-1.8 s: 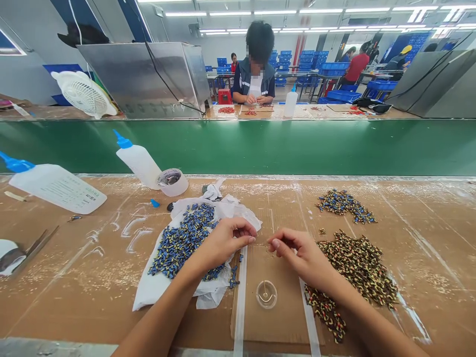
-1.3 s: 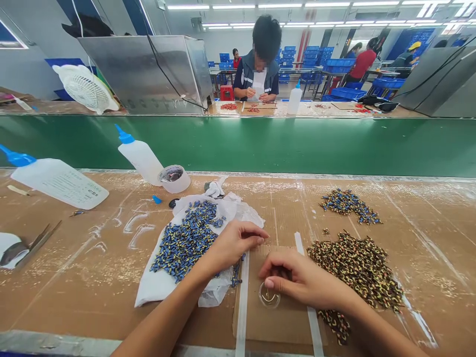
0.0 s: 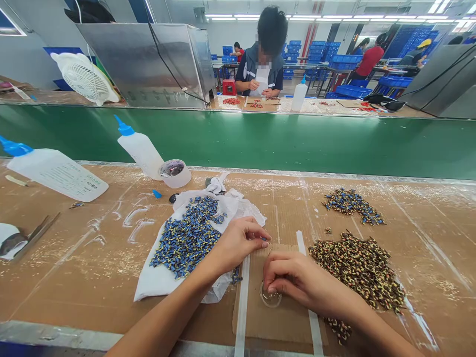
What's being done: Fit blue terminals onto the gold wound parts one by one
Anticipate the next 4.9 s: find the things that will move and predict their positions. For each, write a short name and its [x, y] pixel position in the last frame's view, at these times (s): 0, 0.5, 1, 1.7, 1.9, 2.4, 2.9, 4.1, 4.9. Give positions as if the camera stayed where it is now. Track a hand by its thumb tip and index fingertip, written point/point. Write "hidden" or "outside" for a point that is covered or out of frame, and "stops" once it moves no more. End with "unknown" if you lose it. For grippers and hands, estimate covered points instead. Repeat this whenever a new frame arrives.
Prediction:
thin wooden glue stick: [267, 290] [282, 265] [283, 241] [281, 245] [281, 246] [267, 289] [271, 288] stops
small blue terminal: [266, 242] [278, 251] [278, 250] [277, 251] [277, 252] [274, 248] [274, 246] [273, 238] [270, 248]
gold wound part: [328, 230] [328, 230] [328, 230] [328, 230] [328, 230] [328, 230] hidden [277, 234] [272, 246]
left hand: [268, 243]/[274, 241] [279, 255]/[284, 252] [282, 259]/[281, 256] [281, 259]/[280, 258] [280, 258]/[279, 257] [276, 252]/[280, 252] [277, 249]/[275, 247] [276, 240]/[281, 240] [265, 248]/[266, 255]
right hand: [269, 285]/[270, 295] [286, 254]/[283, 260] [290, 237]/[287, 239] [285, 242]/[282, 245] [284, 243]/[282, 246] [272, 291]/[267, 296] [331, 229]/[326, 228] [279, 237]/[278, 236] [277, 249]/[278, 254]

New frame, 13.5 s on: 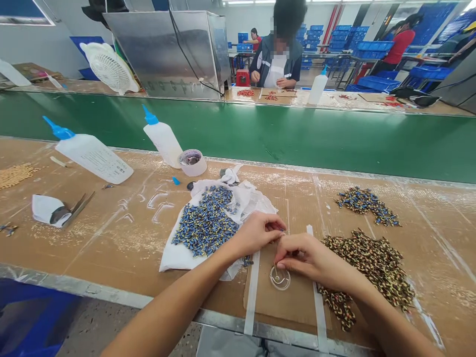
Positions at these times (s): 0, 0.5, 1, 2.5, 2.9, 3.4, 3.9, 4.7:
thin wooden glue stick: [276, 270] [274, 272] [277, 274] [290, 227] stops
right hand: [277, 264]/[280, 272] [275, 270]/[278, 273] [279, 269]/[281, 273] [296, 223]/[297, 223] [295, 224]/[294, 225] [293, 225]/[294, 226] [292, 227]/[291, 229] [292, 229]/[290, 230]

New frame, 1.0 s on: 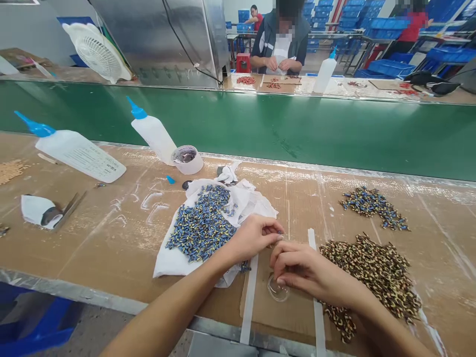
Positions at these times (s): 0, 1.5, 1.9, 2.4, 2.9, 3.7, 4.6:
thin wooden glue stick: [276, 285] [291, 233] [290, 233] [289, 233] [290, 234] [289, 236] [272, 281]
left hand: [282, 238]/[286, 238] [288, 245]/[285, 246] [288, 246]/[285, 246] [288, 246]/[284, 246] [287, 246]/[283, 246] [288, 248]/[285, 248] [286, 241]/[283, 241]
right hand: [278, 281]/[279, 286] [298, 231]/[298, 230] [296, 232]/[296, 232] [294, 233]/[295, 233] [293, 236]/[292, 237] [292, 238]/[290, 239] [352, 221]/[345, 220]

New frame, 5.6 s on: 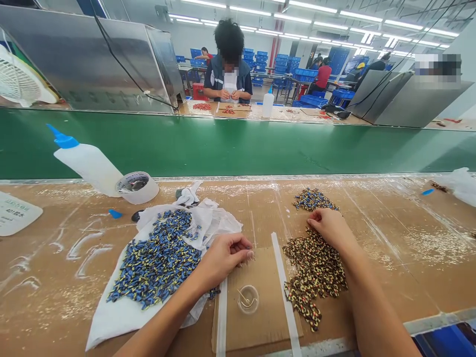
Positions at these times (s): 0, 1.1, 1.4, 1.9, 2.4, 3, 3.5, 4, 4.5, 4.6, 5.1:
small blue terminal: [252, 252] [250, 245] [249, 243] [251, 245] [249, 252] [247, 255] [247, 244] [246, 244] [248, 248] stops
gold wound part: [308, 220] [283, 214] [255, 236] [253, 241] [251, 250] [250, 251] [251, 241] [250, 242] [251, 246] stops
left hand: [254, 253]/[252, 254] [248, 247]/[254, 246] [247, 245]/[250, 249] [250, 245]/[251, 252] [245, 254]/[245, 261] [245, 257]/[245, 264] [247, 247]/[245, 262] [246, 246]/[245, 261] [242, 255]/[247, 264] [241, 255]/[247, 263] [244, 251]/[246, 266]
right hand: [311, 221]/[310, 224] [285, 216]/[281, 214] [257, 238]/[257, 236] [254, 244]/[254, 245] [254, 253]/[254, 258] [253, 254]/[253, 260] [253, 243]/[253, 245] [251, 242]/[252, 248] [255, 248]/[257, 257] [255, 248]/[258, 258] [252, 247]/[254, 256]

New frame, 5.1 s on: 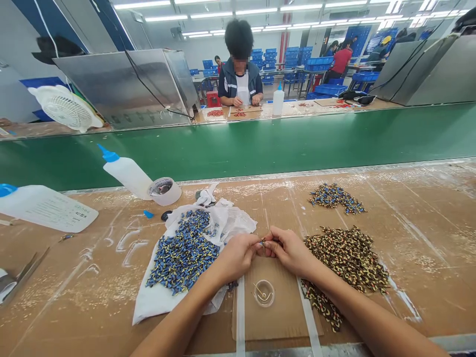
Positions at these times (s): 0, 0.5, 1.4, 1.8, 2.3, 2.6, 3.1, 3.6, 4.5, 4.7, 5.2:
thin wooden glue stick: [260, 291] [260, 291] [260, 291] [260, 291] [260, 294] [259, 293] [265, 296] [269, 274] [270, 240] [270, 241] [269, 244]
gold wound part: [263, 241] [319, 194] hidden hidden hidden hidden hidden hidden hidden hidden hidden
small blue terminal: hidden hidden [221, 233] [223, 228] [250, 239] [258, 240] [262, 244] [264, 244] [267, 248] stops
left hand: [258, 245]/[260, 259] [222, 233]/[224, 229] [218, 238]/[222, 239] [223, 228]/[225, 232] [249, 240]/[256, 243] [257, 241]/[265, 240] [261, 245]/[266, 247] [264, 247]/[266, 246] [269, 252]/[270, 253] stops
right hand: [265, 242]/[267, 250] [319, 196]/[316, 194] [298, 210]/[294, 208] [293, 213]/[289, 212] [257, 294]/[252, 289] [256, 293]/[255, 293] [263, 293]/[262, 298] [267, 265]/[267, 268] [273, 238]/[273, 239] [271, 238]/[272, 240] [270, 243]/[269, 244]

